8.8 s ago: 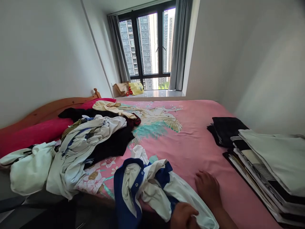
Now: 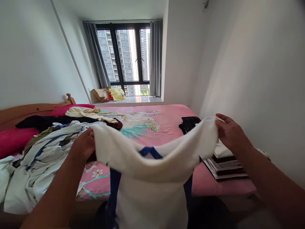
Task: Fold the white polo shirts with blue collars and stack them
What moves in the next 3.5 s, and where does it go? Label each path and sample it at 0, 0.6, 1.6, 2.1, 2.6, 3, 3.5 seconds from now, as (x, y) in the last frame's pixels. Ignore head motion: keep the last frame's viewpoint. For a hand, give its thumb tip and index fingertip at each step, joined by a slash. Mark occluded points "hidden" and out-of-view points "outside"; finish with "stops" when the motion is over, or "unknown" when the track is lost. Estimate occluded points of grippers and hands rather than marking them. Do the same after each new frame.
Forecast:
white polo shirt with blue collar: (152, 181) (154, 173) (150, 174) (149, 168) (149, 171) (153, 173) (152, 173)
left hand: (95, 133)/(100, 130) (117, 205)/(123, 189) unknown
right hand: (216, 121)/(217, 118) (188, 218)/(187, 207) (192, 207)/(189, 197) (185, 199)/(187, 187) (189, 187)/(187, 185) (193, 191)/(195, 184) (191, 196)/(190, 198)

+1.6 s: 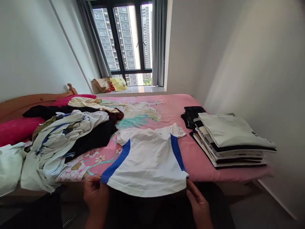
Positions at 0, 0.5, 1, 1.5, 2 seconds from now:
right hand: (187, 190)/(186, 181) (181, 182)/(184, 172) (186, 172)/(184, 171) (189, 176)/(191, 170) (187, 180)/(186, 182)

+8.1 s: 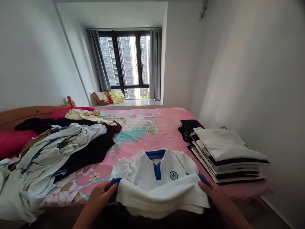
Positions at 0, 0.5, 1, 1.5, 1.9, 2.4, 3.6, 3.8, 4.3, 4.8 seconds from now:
white polo shirt with blue collar: (157, 184) (155, 180) (154, 177) (153, 174) (153, 175) (151, 176) (154, 177) (153, 177) (154, 175) (155, 174)
left hand: (116, 187)/(118, 188) (152, 162)/(157, 162) (147, 161)/(143, 160) (141, 162)/(142, 160) (141, 160)/(140, 159) (138, 158)/(139, 158) (142, 154)/(141, 155) (147, 152)/(145, 147) (141, 148)/(146, 146) (141, 152)/(144, 153)
right hand: (202, 184)/(197, 179) (159, 158)/(154, 159) (158, 156)/(157, 156) (159, 141)/(160, 147) (159, 140)/(161, 143) (148, 150)/(149, 155) (165, 157)/(163, 152) (161, 154)/(160, 150) (161, 143)/(159, 144) (166, 149)/(163, 147)

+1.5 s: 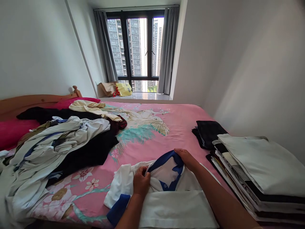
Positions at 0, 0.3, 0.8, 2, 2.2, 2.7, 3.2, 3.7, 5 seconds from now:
left hand: (148, 172)/(149, 170) (149, 170)/(148, 168) (145, 169)/(146, 166) (150, 162)/(148, 161) (156, 159)/(154, 153) (150, 154)/(155, 152) (149, 160)/(152, 161) (160, 177)/(161, 178) (163, 190)/(164, 190)
right hand: (174, 149)/(174, 156) (174, 147)/(175, 150) (158, 158)/(160, 165) (179, 169)/(176, 161) (174, 164)/(173, 158) (174, 151)/(171, 150) (181, 159)/(177, 156) (186, 160)/(189, 166) (172, 186)/(171, 186)

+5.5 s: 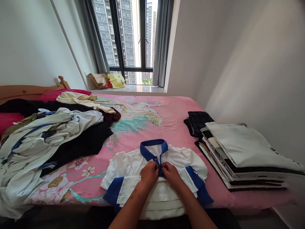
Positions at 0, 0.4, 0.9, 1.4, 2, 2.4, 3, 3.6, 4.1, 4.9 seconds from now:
white polo shirt with blue collar: (158, 180) (158, 180) (158, 180) (158, 180) (157, 180) (157, 180) (157, 179) (158, 178) (158, 173) (154, 172)
left hand: (157, 169)/(158, 169) (157, 169)/(159, 167) (157, 168)/(157, 168) (157, 169)/(156, 169) (156, 168)/(154, 167) (156, 169)/(156, 167) (152, 164)/(152, 163) (155, 160)/(155, 157) (155, 160)/(155, 162) (153, 165)/(153, 165)
right hand: (163, 168)/(162, 169) (163, 168)/(161, 168) (163, 168)/(162, 168) (162, 169)/(159, 167) (159, 170)/(159, 170) (159, 168)/(159, 169) (155, 159)/(159, 160) (159, 159)/(159, 163) (159, 160)/(158, 161) (157, 164)/(157, 165)

